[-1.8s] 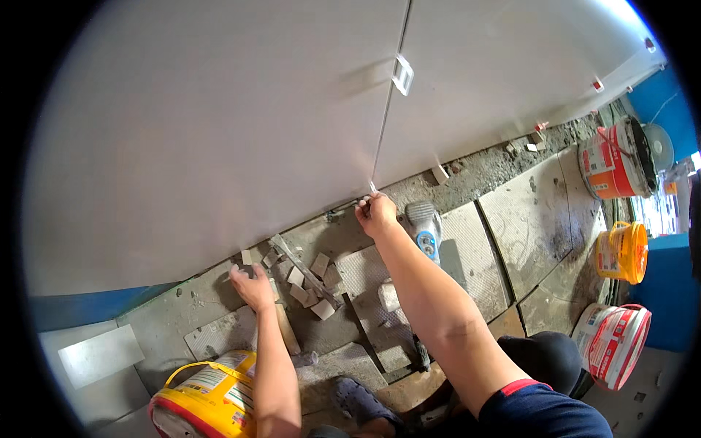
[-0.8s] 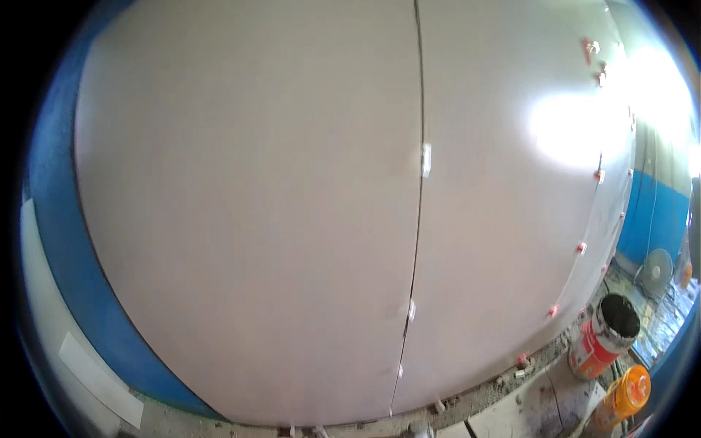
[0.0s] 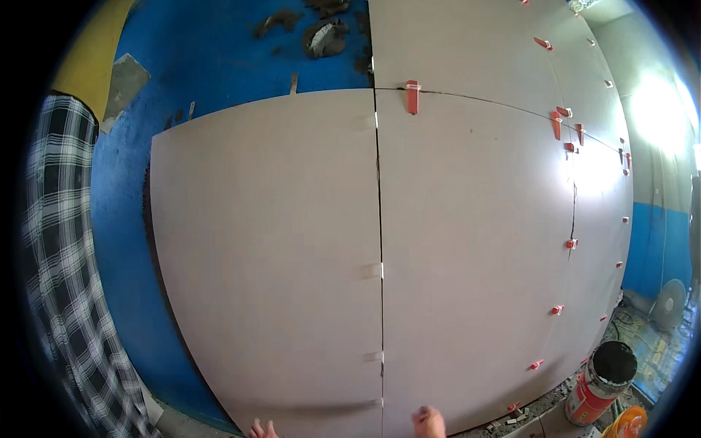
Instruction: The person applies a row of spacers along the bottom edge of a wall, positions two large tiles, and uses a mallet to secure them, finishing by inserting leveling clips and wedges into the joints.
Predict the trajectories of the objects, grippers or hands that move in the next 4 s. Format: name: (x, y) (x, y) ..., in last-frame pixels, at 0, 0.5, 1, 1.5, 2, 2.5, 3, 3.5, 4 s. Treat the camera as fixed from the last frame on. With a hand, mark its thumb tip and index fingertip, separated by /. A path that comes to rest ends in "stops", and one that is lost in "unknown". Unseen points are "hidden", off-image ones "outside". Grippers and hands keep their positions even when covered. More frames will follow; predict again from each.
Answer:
left hand: (279, 435)/(267, 420) (343, 104)/(343, 90) (346, 93)/(346, 90) (341, 101)/(339, 88) (349, 95)/(337, 75) (355, 248)/(355, 224) outside outside outside
right hand: (416, 412)/(422, 412) (446, 292)/(464, 268) (440, 305)/(461, 278) (442, 303)/(463, 274) (443, 301)/(465, 274) (421, 396)/(436, 378) outside outside outside

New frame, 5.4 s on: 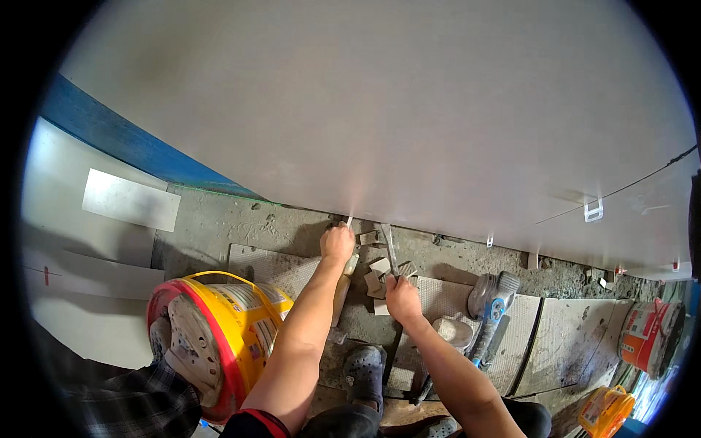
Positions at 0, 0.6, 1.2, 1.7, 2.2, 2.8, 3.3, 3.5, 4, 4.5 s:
white rubber mallet: (451, 334) (451, 334) (451, 334) (444, 336) (484, 356) hidden hidden hidden hidden hidden
flat metal pry bar: (392, 255) (391, 255) (437, 282) (445, 319) stops
left hand: (351, 229)/(344, 232) (350, 228)/(341, 231) (340, 247)/(332, 251) (344, 292)/(329, 280) (354, 282)/(354, 261) unknown
right hand: (388, 278)/(395, 286) (386, 277)/(397, 287) (417, 297)/(424, 300) (407, 359)/(407, 364) (421, 331)/(422, 329) (582, 434)/(585, 399) unknown

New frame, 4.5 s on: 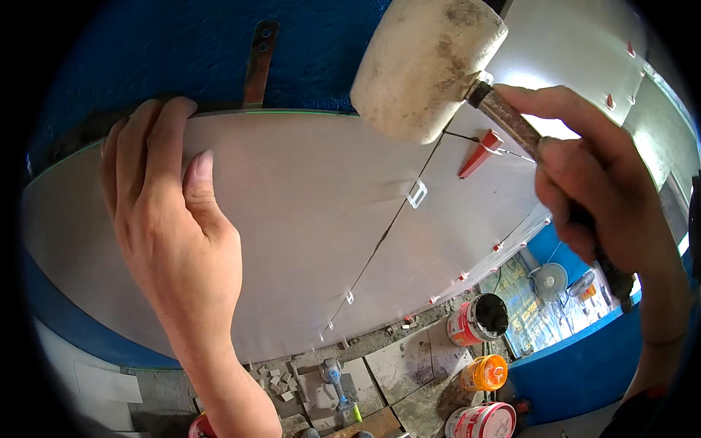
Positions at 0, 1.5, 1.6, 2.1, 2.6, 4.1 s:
white rubber mallet: (449, 82) (457, 94) (455, 91) (451, 60) (447, 82) outside
left hand: (198, 149)/(185, 107) (198, 151)/(188, 107) (198, 152)/(188, 107) (192, 150)/(186, 105) (205, 145)/(187, 101) (418, 123)/(447, 124)
right hand: (558, 137)/(515, 107) (555, 148)/(512, 118) (562, 146)/(517, 115) (570, 127)/(519, 90) (545, 166)/(508, 131) outside

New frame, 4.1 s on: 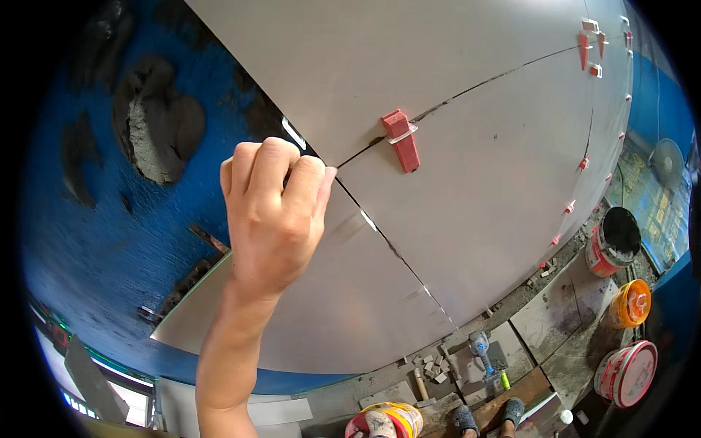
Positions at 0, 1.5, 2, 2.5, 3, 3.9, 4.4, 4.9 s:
white rubber mallet: (566, 417) hidden (553, 411) (528, 373) (539, 327) (536, 335) stops
left hand: (320, 175)/(316, 177) (321, 221)/(321, 191) (381, 248)/(312, 216) (400, 288)/(372, 283) (393, 294)/(378, 295) (400, 285)/(384, 279) (398, 286)/(384, 278) (391, 298)/(376, 292)
right hand: outside outside (543, 432)/(549, 437) (530, 386)/(534, 390) (544, 340)/(547, 340) (448, 315)/(453, 314) (435, 301)/(445, 300) (418, 269)/(434, 274)

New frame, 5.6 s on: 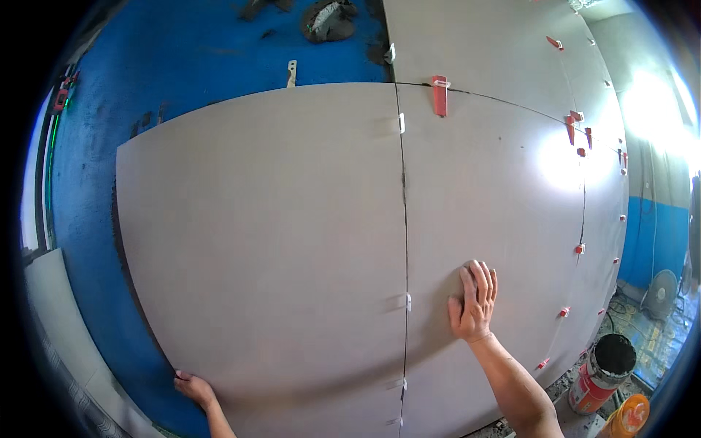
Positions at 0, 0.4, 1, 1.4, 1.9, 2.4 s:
left hand: (174, 371)/(176, 376) (172, 370)/(178, 377) (197, 419)/(205, 420) (202, 426)/(207, 430) outside/(216, 425) (161, 401)/(168, 402)
right hand: (452, 299)/(465, 270) (446, 300)/(464, 270) (449, 298)/(462, 269) (437, 283)/(445, 255) (474, 282)/(481, 258) (473, 286)/(481, 260)

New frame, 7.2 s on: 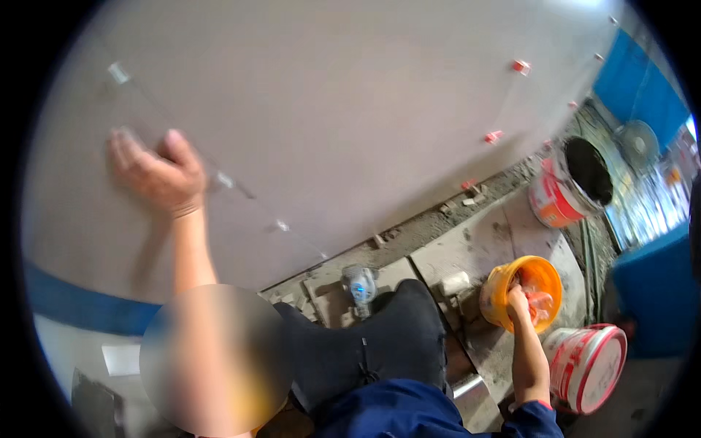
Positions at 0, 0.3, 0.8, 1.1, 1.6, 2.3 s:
red leveling wedge: hidden hidden (464, 298) (344, 323) (301, 303) (327, 260)
handful of red leveling wedges: hidden (517, 282) (470, 303) (373, 325) (360, 275) hidden
left hand: (176, 120)/(127, 120) (180, 186)/(128, 184) (328, 330)/(320, 315) (344, 340)/(331, 311) (295, 311)/(293, 302) (322, 262)/(319, 265)
right hand: (507, 295)/(519, 292) (508, 291)/(516, 285) (477, 293)/(463, 289) (381, 313)/(363, 315) (357, 266)/(358, 262) unknown

